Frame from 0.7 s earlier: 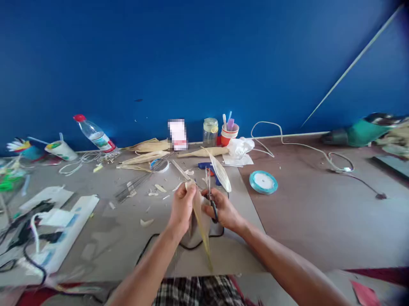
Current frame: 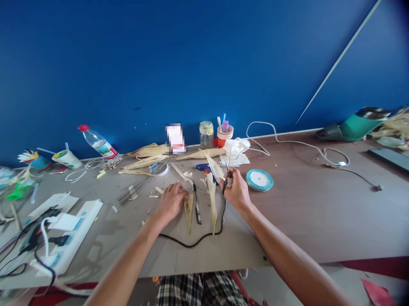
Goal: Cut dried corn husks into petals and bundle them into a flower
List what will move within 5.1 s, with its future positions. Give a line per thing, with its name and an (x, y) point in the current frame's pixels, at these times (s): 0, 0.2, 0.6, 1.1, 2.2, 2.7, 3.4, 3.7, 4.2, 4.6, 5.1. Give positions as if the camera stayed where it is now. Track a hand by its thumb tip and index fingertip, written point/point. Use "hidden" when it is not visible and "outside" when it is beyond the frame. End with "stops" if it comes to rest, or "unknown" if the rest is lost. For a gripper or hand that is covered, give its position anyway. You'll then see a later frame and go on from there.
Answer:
black-handled scissors: (228, 177) (227, 177) (225, 177) (217, 185) (218, 183) (216, 184) (217, 184) (218, 184) (218, 185) (205, 197) (203, 197)
small husk petal on a thin wire stem: hidden (179, 212) (184, 202) (190, 188) (203, 198) (205, 199) (205, 201) (205, 200) (200, 193) (194, 189) (194, 189)
left hand: (182, 197)/(188, 196) (181, 191)/(185, 192) (183, 197)/(187, 197) (197, 192)/(196, 195) (205, 201)/(203, 204) (204, 203)/(206, 202) (202, 202)/(206, 200) (208, 205)/(211, 203) (201, 195)/(206, 202) (194, 191)/(199, 197) (194, 191)/(199, 198)
right hand: (222, 180)/(226, 170) (221, 181)/(225, 170) (219, 183)/(223, 172) (207, 195)/(210, 183) (209, 191)/(213, 181) (208, 195)/(207, 182) (209, 194)/(208, 182) (209, 195)/(211, 183) (208, 193)/(211, 184) (200, 206)/(202, 199) (200, 208)/(203, 204)

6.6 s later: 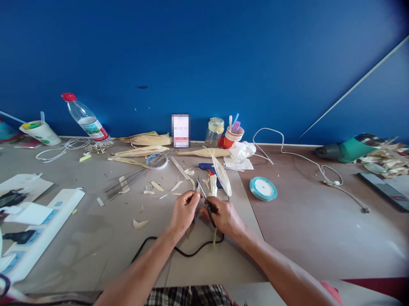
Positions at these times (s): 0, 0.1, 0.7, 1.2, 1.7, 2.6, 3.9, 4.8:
small husk petal on a thin wire stem: (198, 191) (198, 191) (198, 190) (199, 191) (199, 192) (199, 192) (194, 190) (192, 185)
left hand: (200, 194)/(202, 201) (200, 194)/(202, 201) (199, 194)/(203, 200) (200, 195)/(201, 203) (200, 195)/(199, 205) (201, 195)/(200, 205) (198, 191)/(197, 193) (194, 187)/(193, 190)
right hand: (203, 210)/(205, 209) (203, 209)/(206, 209) (203, 211)/(206, 207) (203, 211)/(204, 205) (204, 210)/(203, 203) (204, 209)/(204, 205) (205, 210)/(206, 198) (202, 216)/(203, 209)

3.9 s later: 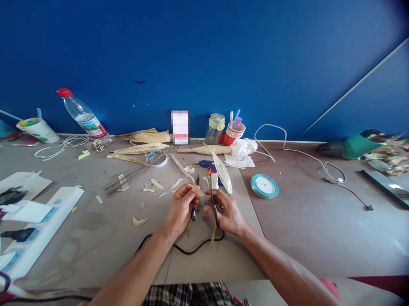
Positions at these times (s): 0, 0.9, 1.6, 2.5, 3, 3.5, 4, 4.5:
black-handled scissors: (213, 201) (206, 202) (205, 202) (213, 197) (223, 188) stops
small husk petal on a thin wire stem: (194, 188) (192, 183) (191, 183) (190, 183) (201, 191) (208, 195) (210, 196) (204, 193)
left hand: (198, 189)/(197, 191) (194, 185)/(193, 188) (194, 186)/(193, 187) (191, 185)/(191, 187) (202, 191)/(199, 192) (208, 196)/(205, 198) (209, 200)/(208, 194) (205, 195)/(202, 199)
right hand: (205, 208)/(207, 196) (202, 214)/(203, 206) (202, 213)/(204, 208) (205, 204)/(207, 199) (213, 197)/(215, 184) (212, 197)/(217, 185) stops

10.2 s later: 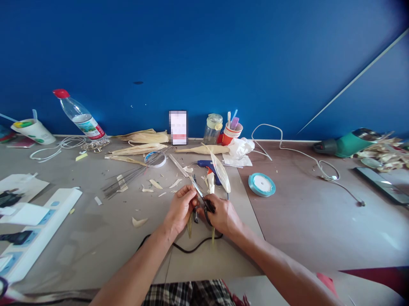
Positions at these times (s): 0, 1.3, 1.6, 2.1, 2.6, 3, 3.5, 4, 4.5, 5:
left hand: (198, 190)/(194, 194) (196, 187)/(191, 192) (194, 185)/(191, 193) (195, 189)/(191, 189) (196, 189)/(192, 185) (196, 190)/(192, 185) (198, 190)/(194, 186) (195, 188)/(194, 189) (194, 187)/(195, 185) (195, 188)/(190, 189)

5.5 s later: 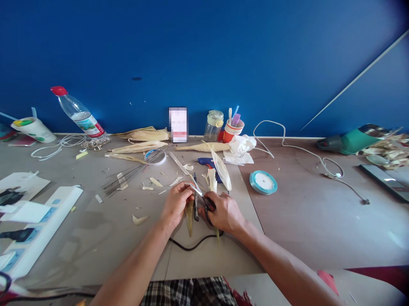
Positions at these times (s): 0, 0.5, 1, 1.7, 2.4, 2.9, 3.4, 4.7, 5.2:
black-handled scissors: (204, 198) (208, 197) (204, 198) (204, 199) (204, 198) (210, 202) (223, 188) (220, 183) (221, 183)
left hand: (196, 189)/(195, 187) (198, 192)/(196, 196) (197, 194)/(198, 196) (198, 194)/(197, 196) (200, 193)/(197, 196) (200, 191)/(197, 195) (195, 185)/(192, 189) (154, 150)/(149, 151) (145, 156)/(150, 154)
right hand: (202, 209)/(205, 199) (205, 206)/(207, 197) (204, 210)/(206, 200) (204, 209)/(207, 202) (203, 208)/(208, 205) (203, 205)/(207, 199) (214, 191)/(215, 187) stops

